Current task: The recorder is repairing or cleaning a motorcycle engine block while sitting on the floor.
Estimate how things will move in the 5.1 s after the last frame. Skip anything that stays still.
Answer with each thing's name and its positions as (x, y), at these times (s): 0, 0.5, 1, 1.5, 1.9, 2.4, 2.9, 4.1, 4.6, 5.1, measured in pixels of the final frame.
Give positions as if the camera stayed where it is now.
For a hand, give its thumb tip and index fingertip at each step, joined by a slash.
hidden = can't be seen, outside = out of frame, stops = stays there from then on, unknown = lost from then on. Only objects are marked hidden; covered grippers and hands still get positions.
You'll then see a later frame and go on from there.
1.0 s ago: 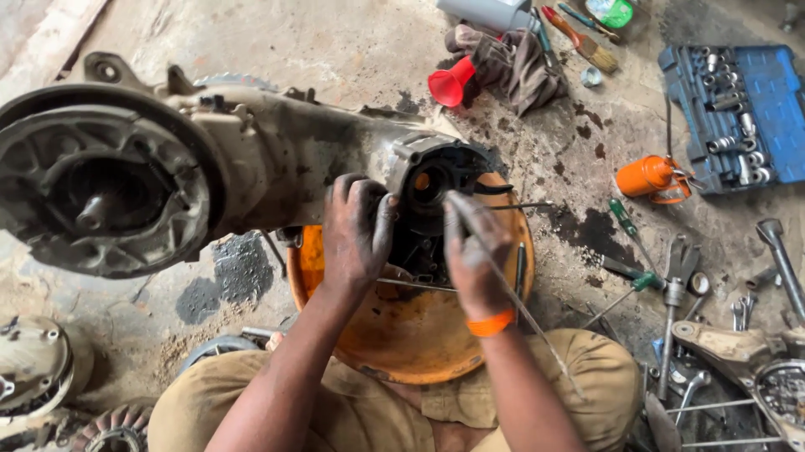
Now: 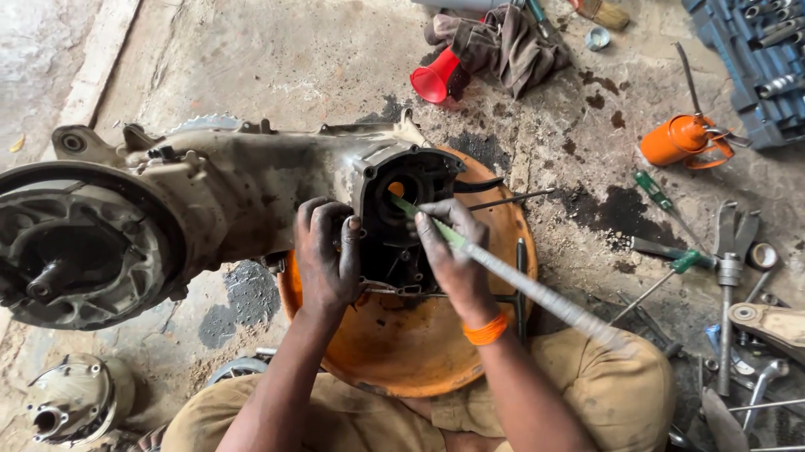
long hacksaw blade with green end: (509, 272) (525, 235) (507, 161) (516, 189) (550, 160) (540, 146) (555, 151) (551, 185) (567, 187) (566, 178)
right hand: (419, 212)/(420, 210) (431, 205)/(429, 200) (413, 188)/(413, 180) (410, 189)/(411, 181) (408, 197)/(411, 188) (406, 199)/(411, 189) (410, 196)/(410, 187) (411, 184)/(410, 184) (410, 187)/(413, 187) (410, 181)/(413, 179)

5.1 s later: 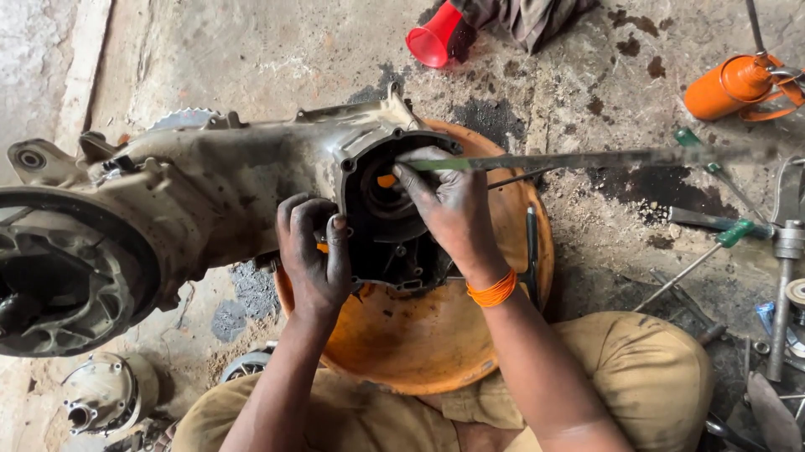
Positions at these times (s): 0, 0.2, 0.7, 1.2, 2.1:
long hacksaw blade with green end: (581, 159) (571, 146) (552, 178) (569, 152) (533, 233)
left hand: (339, 214)/(331, 207) (339, 215)/(330, 207) (335, 215)/(327, 207) (337, 217)/(324, 207) (326, 220)/(312, 212)
right hand: (399, 171)/(402, 168) (396, 175)/(398, 171) (398, 179)/(402, 173) (395, 176)/(396, 172) (427, 186)/(422, 182)

